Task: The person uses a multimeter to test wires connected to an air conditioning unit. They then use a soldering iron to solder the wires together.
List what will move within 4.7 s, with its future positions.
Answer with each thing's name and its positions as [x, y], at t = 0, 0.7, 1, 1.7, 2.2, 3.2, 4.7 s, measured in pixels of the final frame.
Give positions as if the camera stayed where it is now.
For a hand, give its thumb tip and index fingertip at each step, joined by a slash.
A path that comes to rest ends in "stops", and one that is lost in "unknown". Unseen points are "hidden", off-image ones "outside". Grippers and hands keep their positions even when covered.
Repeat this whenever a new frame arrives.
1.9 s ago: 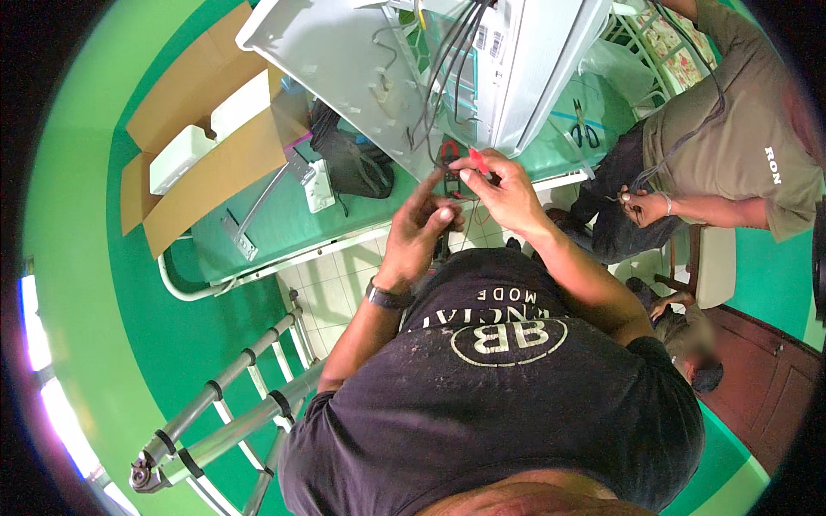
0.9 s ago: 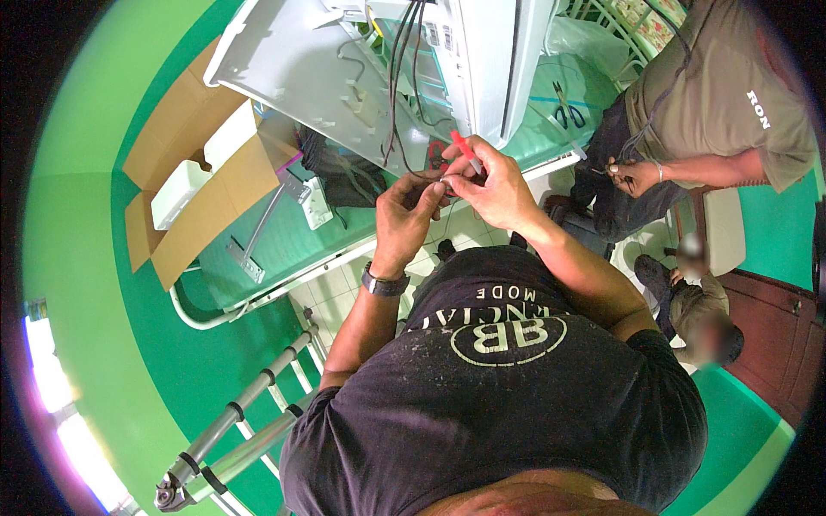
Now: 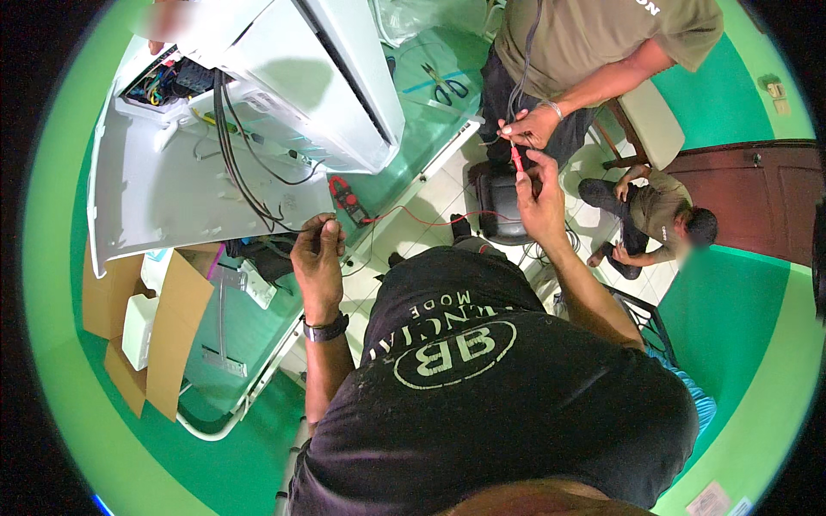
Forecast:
red multimeter probe: [516, 159] [515, 161] [512, 162] [504, 160] [490, 160] [547, 175] [533, 169]
right hand: [523, 174]/[530, 156] [519, 177]/[522, 160] [517, 177]/[520, 161] [509, 174]/[511, 158] [497, 172]/[499, 156] [543, 188]/[546, 174] [535, 183]/[539, 169]

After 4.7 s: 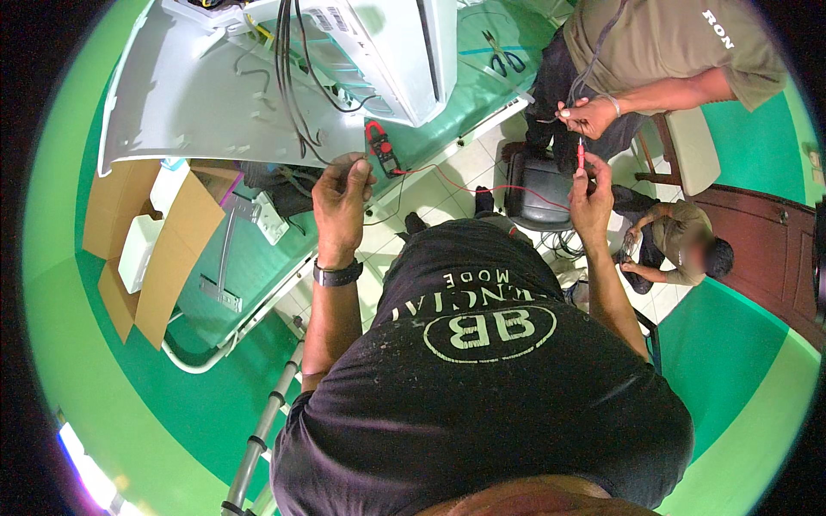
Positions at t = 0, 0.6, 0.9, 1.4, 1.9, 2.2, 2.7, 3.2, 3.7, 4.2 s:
red multimeter probe: [581, 156] [579, 156] [576, 156] [571, 147] [567, 148] [566, 148] [543, 137] [541, 139] [541, 139] [498, 142]
right hand: [580, 171]/[586, 158] [577, 172]/[583, 159] [575, 173]/[580, 160] [570, 160]/[578, 150] [568, 161]/[573, 152] [565, 162]/[571, 152] [546, 152]/[550, 139] [544, 154]/[549, 141] [543, 155]/[548, 142] [501, 152]/[504, 144]

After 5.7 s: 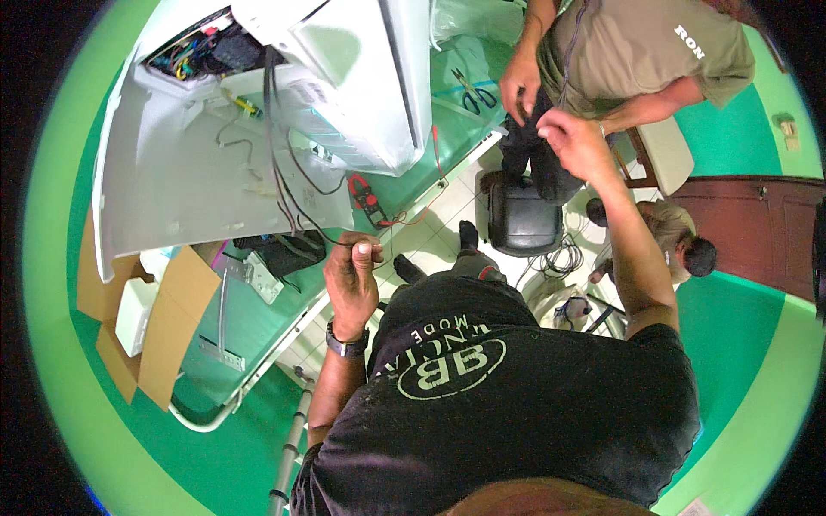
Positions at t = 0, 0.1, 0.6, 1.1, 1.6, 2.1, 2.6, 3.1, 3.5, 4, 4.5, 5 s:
black air conditioner wire: [279, 174] [287, 174] [311, 162] [309, 171] [312, 182] [283, 190] [342, 153] [362, 149] [357, 151] [358, 150] [352, 150] [346, 149]
pliers with grey and blue handles: hidden hidden [266, 256] [266, 256] [278, 234] [284, 250] [405, 313] [457, 318] [460, 322] [459, 322] [444, 315] [432, 316]
long dark grey multi-core cable: [565, 80] [560, 66] [591, 26] [559, 95] stops
left hand: [365, 241]/[372, 248] [364, 245]/[372, 252] [356, 247]/[357, 239] [320, 282]/[332, 279] [314, 295]/[323, 280] [306, 296]/[305, 269] [373, 263]/[366, 235] [414, 247]/[404, 221] [415, 252]/[403, 231] [415, 258]/[401, 233] [405, 255]/[392, 234] [397, 256]/[386, 233]
right hand: [545, 131]/[544, 127] [557, 90]/[555, 91] [536, 64]/[534, 61] [380, 227]/[377, 223] [299, 252]/[283, 232] [296, 259]/[296, 244] [463, 291]/[452, 275] [488, 283]/[478, 267] [495, 279]/[479, 264] [499, 281]/[483, 262] [493, 278]/[477, 261] [490, 278]/[467, 261]

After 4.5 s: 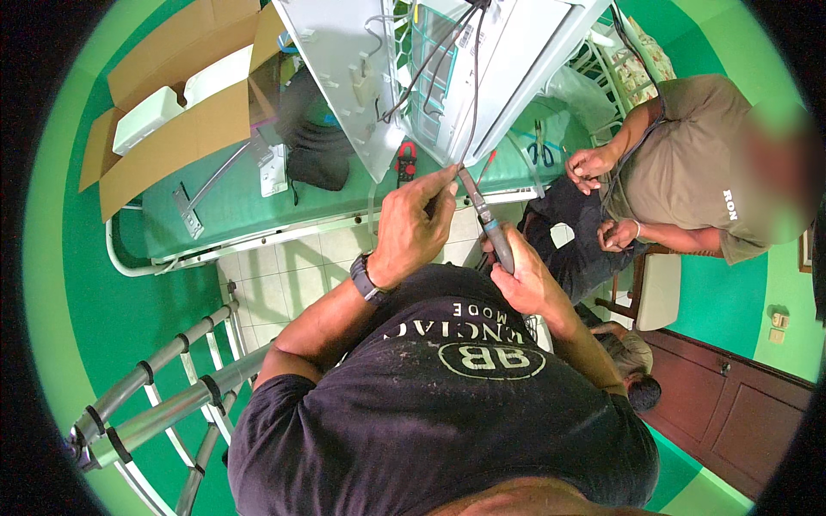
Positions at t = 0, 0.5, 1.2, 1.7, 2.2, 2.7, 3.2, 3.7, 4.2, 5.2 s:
black air conditioner wire: [475, 93] [472, 89] [476, 90] [466, 86] [462, 90] [465, 89] [450, 88] [454, 83] [455, 85] [443, 80]
pliers with grey and blue handles: [488, 222] [481, 214] [486, 216] [480, 210] [474, 213] [485, 214] [476, 207] [466, 209] [464, 207] [463, 195]
left hand: [452, 193]/[453, 170] [447, 188]/[449, 167] [448, 188]/[452, 167] [442, 184]/[444, 162] [439, 187]/[439, 166] [445, 188]/[447, 170] [440, 177]/[444, 165] [436, 179]/[438, 167] [436, 178]/[437, 167] [431, 174]/[437, 159]
right hand: [496, 267]/[493, 244] [495, 265]/[487, 238] [495, 268]/[488, 243] [487, 265]/[478, 239] [486, 266]/[478, 240] [499, 261]/[494, 244] [495, 260]/[484, 236] [497, 260]/[485, 234] [493, 261]/[481, 232] [492, 254]/[480, 229]

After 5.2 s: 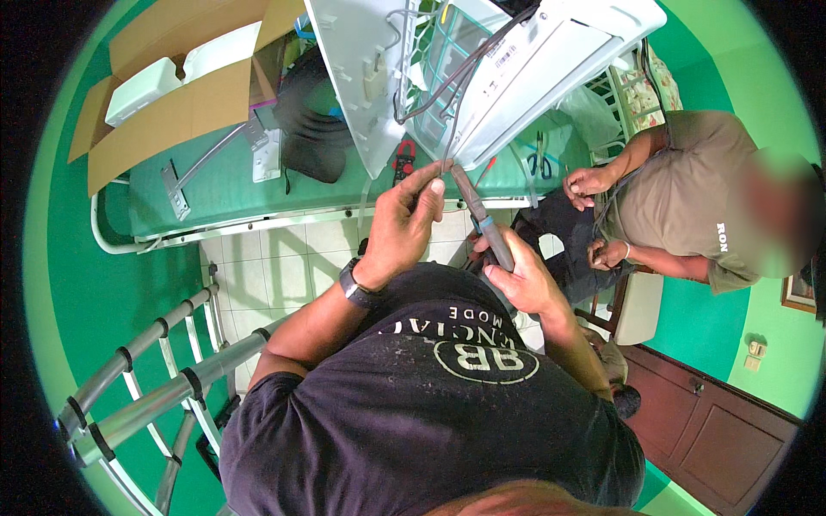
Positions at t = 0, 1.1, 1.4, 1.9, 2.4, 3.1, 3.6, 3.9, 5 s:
black air conditioner wire: [465, 88] [474, 95] [473, 93] [481, 94] [475, 93] [480, 92] [477, 93] [465, 93] [482, 97]

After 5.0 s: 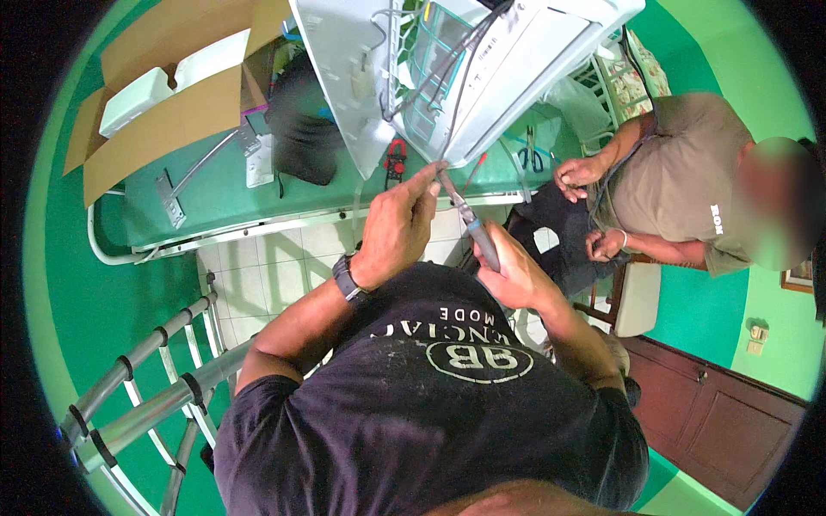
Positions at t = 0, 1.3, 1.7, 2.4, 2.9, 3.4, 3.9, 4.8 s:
black air conditioner wire: [462, 88] [444, 106] [441, 105] [417, 89] [432, 57] stops
pliers with grey and blue handles: [471, 222] [469, 223] [464, 223] [453, 224] [539, 251] [542, 270] [511, 291] [517, 292]
long dark grey multi-core cable: [604, 183] [604, 183] [604, 183] [604, 183] [604, 183] [578, 199] [561, 228] [570, 233]
left hand: [434, 189]/[435, 168] [425, 179]/[427, 185] [425, 178]/[426, 187] [402, 173]/[413, 181] [506, 153]/[514, 178] [538, 218]/[535, 214] [522, 249]/[525, 248] [533, 261]/[535, 259]
right hand: [486, 269]/[478, 248] [470, 265]/[469, 244] [466, 265]/[466, 244] [469, 267]/[465, 249] [516, 283]/[520, 268] [522, 293]/[525, 283] [487, 309]/[490, 303] [488, 314]/[497, 303]

